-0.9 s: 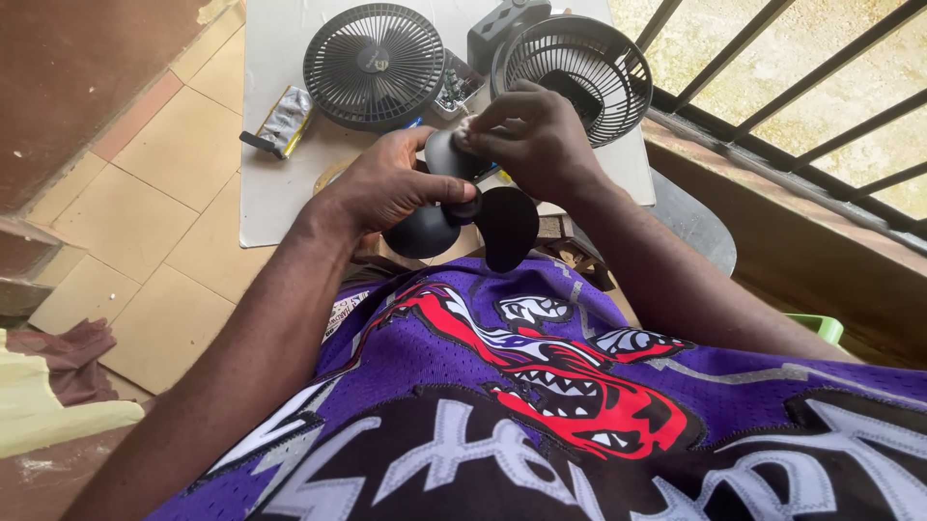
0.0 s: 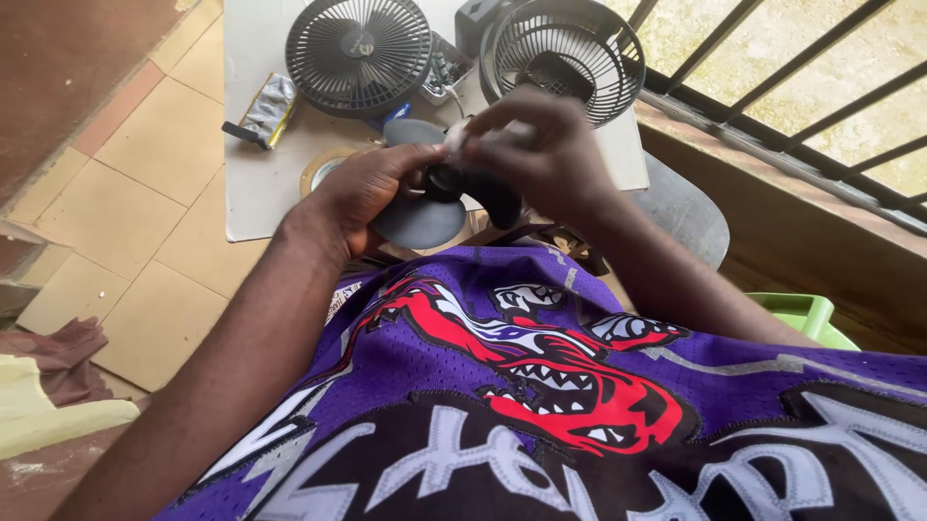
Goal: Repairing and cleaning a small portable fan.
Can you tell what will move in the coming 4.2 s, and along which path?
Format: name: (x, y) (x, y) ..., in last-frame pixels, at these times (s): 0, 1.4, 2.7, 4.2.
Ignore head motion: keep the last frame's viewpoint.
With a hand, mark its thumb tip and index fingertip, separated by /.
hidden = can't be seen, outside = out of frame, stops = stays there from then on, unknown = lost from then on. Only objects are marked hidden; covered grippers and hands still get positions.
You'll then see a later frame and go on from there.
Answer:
black three-blade fan propeller: (442, 182) (463, 182) (457, 178) (430, 154)
small white cleaning wipe: (455, 142) (481, 156) (485, 134) (528, 158)
left hand: (439, 147)/(450, 160) (424, 83)/(498, 136) (406, 92)/(479, 135) (379, 102)/(436, 117)
right hand: (476, 140)/(479, 126) (492, 168)/(484, 149) (496, 166)/(494, 148) (530, 122)/(536, 131)

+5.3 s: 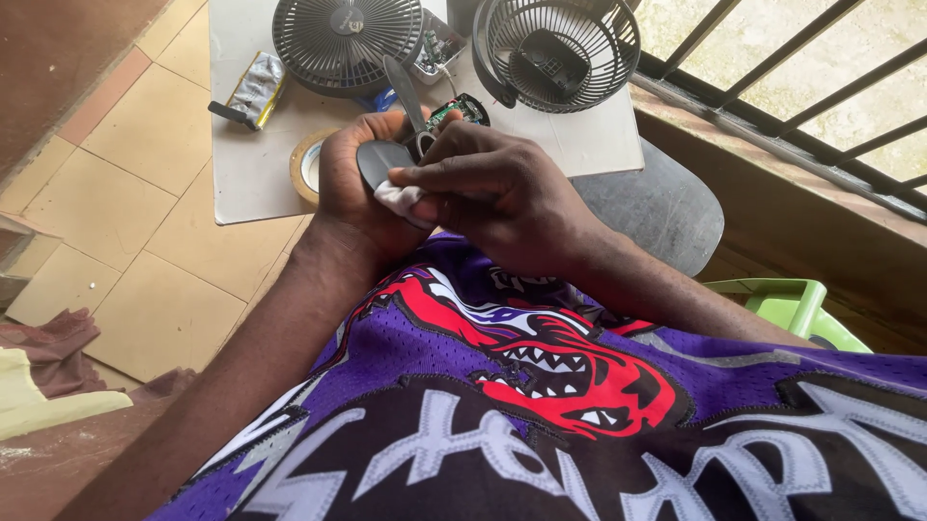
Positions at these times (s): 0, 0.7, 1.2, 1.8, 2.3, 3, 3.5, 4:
black three-blade fan propeller: (413, 148) (416, 161) (443, 180) (451, 184) (450, 186) (440, 178) (422, 195) (416, 184)
small white cleaning wipe: (404, 200) (450, 195) (444, 141) (453, 153) (473, 161) (449, 158) (428, 189) (432, 195)
left hand: (397, 112)/(441, 108) (363, 100)/(418, 112) (409, 167)/(450, 140) (416, 175)/(456, 159) (418, 180)/(457, 160) (409, 171)/(452, 148) (404, 171)/(444, 152) (392, 170)/(444, 134)
right hand: (424, 208)/(396, 170) (470, 217)/(456, 199) (460, 148)/(460, 138) (469, 161)/(455, 146) (466, 160)/(455, 156) (462, 163)/(452, 158) (444, 180)/(428, 174) (447, 199)/(433, 193)

